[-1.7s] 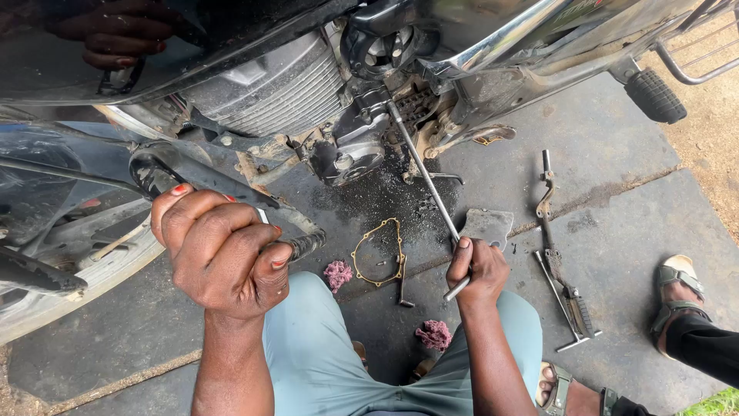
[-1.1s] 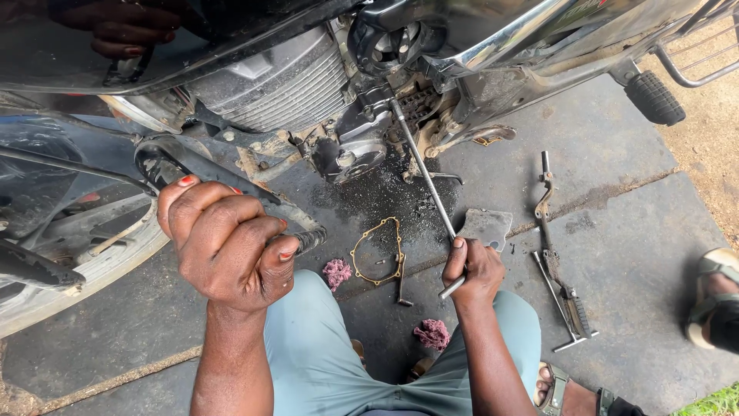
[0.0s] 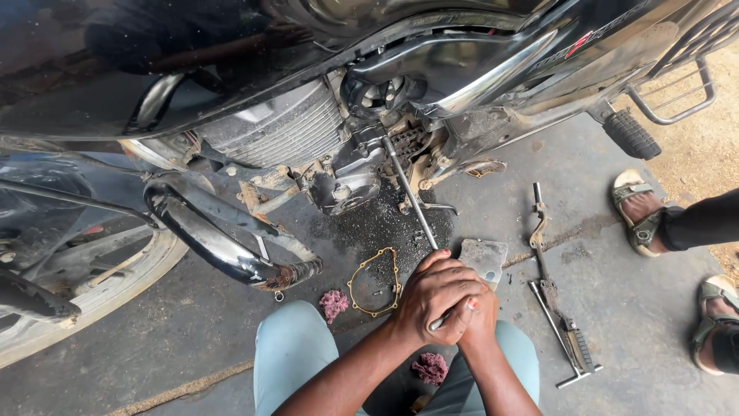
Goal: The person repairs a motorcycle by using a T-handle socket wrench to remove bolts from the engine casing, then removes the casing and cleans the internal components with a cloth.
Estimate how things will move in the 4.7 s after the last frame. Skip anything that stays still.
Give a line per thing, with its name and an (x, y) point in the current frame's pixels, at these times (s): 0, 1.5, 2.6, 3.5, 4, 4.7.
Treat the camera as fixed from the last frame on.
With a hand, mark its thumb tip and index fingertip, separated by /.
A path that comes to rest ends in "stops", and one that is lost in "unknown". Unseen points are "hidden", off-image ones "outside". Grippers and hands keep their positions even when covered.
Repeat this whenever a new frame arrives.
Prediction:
long steel T-handle socket wrench: (416, 206) (421, 205) (395, 209) (391, 213) (390, 207) (369, 233)
left hand: (473, 301)/(481, 289) (501, 312)/(489, 287) (482, 315)/(470, 291) (483, 303)/(459, 321) (497, 304)/(464, 317) (459, 362)/(452, 303)
right hand: (444, 292)/(448, 281) (458, 280)/(453, 267) (433, 291)/(435, 275) (414, 319)/(412, 301) (425, 310)/(424, 293) (411, 314)/(412, 300)

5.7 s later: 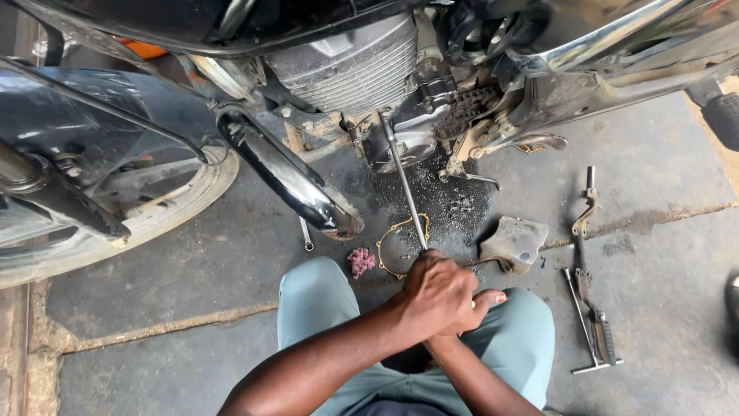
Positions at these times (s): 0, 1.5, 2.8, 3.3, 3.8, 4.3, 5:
left hand: (504, 297)/(456, 298) (489, 295)/(453, 295) (457, 340)/(463, 281) (450, 326)/(460, 303) (446, 306)/(455, 309) (446, 306)/(456, 310) (456, 302)/(459, 301)
right hand: (420, 289)/(411, 278) (407, 273)/(400, 261) (421, 287)/(429, 275) (401, 289)/(410, 282) (404, 294)/(412, 293) (406, 292)/(414, 292) (421, 293)/(421, 284)

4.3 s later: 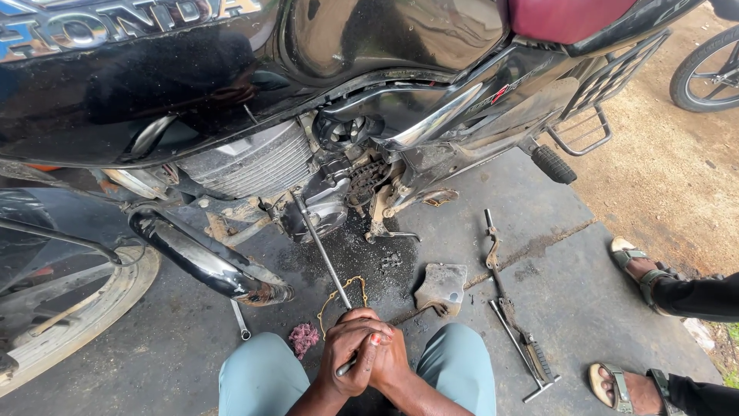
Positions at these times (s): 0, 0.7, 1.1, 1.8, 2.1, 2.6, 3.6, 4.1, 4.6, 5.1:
long steel T-handle socket wrench: (328, 263) (331, 264) (332, 268) (321, 267) (322, 269) (322, 268) (294, 284) (298, 280) (311, 298) (314, 289)
left hand: (373, 335)/(386, 338) (383, 330)/(388, 330) (388, 357)/(388, 331) (381, 351)/(385, 337) (375, 333)/(380, 332) (392, 368)/(385, 315) (355, 387)/(355, 338) (359, 355)/(362, 346) (372, 403)/(352, 319) (372, 387)/(359, 318)
right hand: (351, 343)/(359, 341) (364, 340)/(364, 332) (362, 347)/(361, 338) (366, 342)/(366, 335) (371, 342)/(370, 336) (361, 354)/(360, 341) (336, 371)/(333, 353) (346, 359)/(349, 346) (348, 380)/(350, 363) (351, 368)/(356, 355)

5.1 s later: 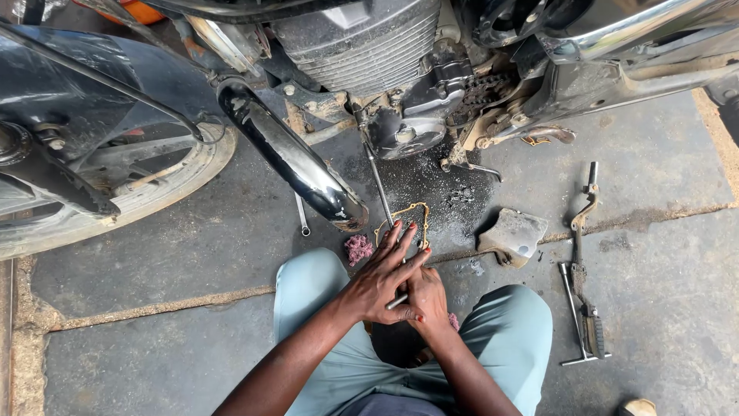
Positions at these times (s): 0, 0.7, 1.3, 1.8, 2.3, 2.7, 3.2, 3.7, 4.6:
long steel T-handle socket wrench: (385, 202) (377, 212) (365, 186) (381, 182) (395, 199) (397, 204) (398, 187) (393, 166) (424, 188)
left hand: (423, 321)/(426, 249) (427, 308)/(429, 282) (392, 307)/(415, 250) (374, 181)/(363, 160) (380, 170)/(375, 156) (385, 172)/(393, 173) (384, 158)/(398, 155) (398, 248)/(416, 203) (427, 218)/(422, 173)
right hand: (399, 289)/(407, 279) (382, 284)/(382, 263) (385, 285)/(376, 266) (384, 239)/(393, 238) (402, 245)/(404, 250) (403, 242)/(405, 247) (399, 224)/(400, 230) (394, 231)/(401, 215) (428, 237)/(431, 246)

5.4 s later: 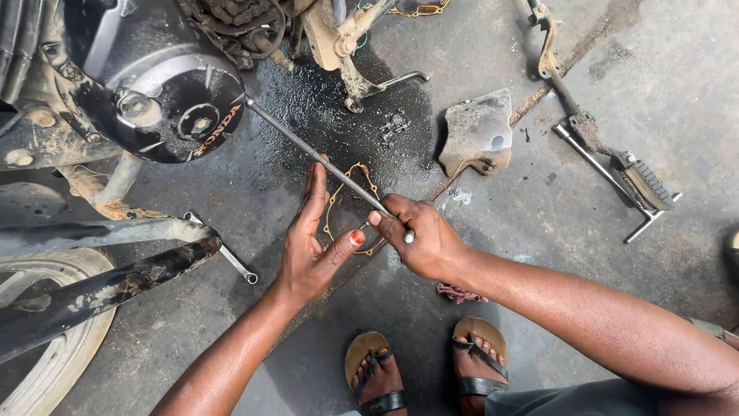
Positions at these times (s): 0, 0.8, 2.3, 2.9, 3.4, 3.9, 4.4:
long steel T-handle socket wrench: (328, 165) (309, 163) (316, 121) (289, 131) (300, 127) (308, 128) (320, 127)
left hand: (355, 235)/(317, 166) (426, 236)/(420, 229) (406, 291)/(376, 191) (398, 282)/(391, 192) (412, 226)/(415, 190) (421, 232)/(433, 205) (463, 261)/(457, 204)
right hand: (373, 219)/(394, 229) (362, 258)/(367, 243) (382, 185)/(397, 193) (382, 225)/(393, 218) (373, 212)/(390, 213) (386, 217)/(398, 209) (415, 226)/(415, 199)

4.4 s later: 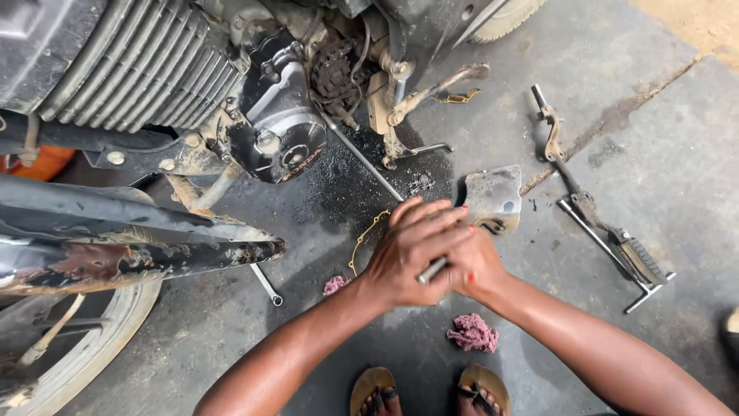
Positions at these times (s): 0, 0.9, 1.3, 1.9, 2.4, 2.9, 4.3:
long steel T-handle socket wrench: (372, 170) (372, 149) (374, 148) (363, 148) (347, 152) (342, 157) (367, 135)
left hand: (468, 268)/(465, 228) (437, 286)/(431, 209) (425, 281)/(417, 210) (420, 284)/(411, 206) (386, 231)/(416, 211) (408, 231)/(423, 216) (512, 229)/(473, 197)
right hand: (430, 254)/(431, 235) (426, 216)/(439, 219) (423, 200)/(442, 215) (419, 216)/(434, 216) (392, 235)/(411, 232) (394, 231)/(413, 234) (424, 227)/(412, 202)

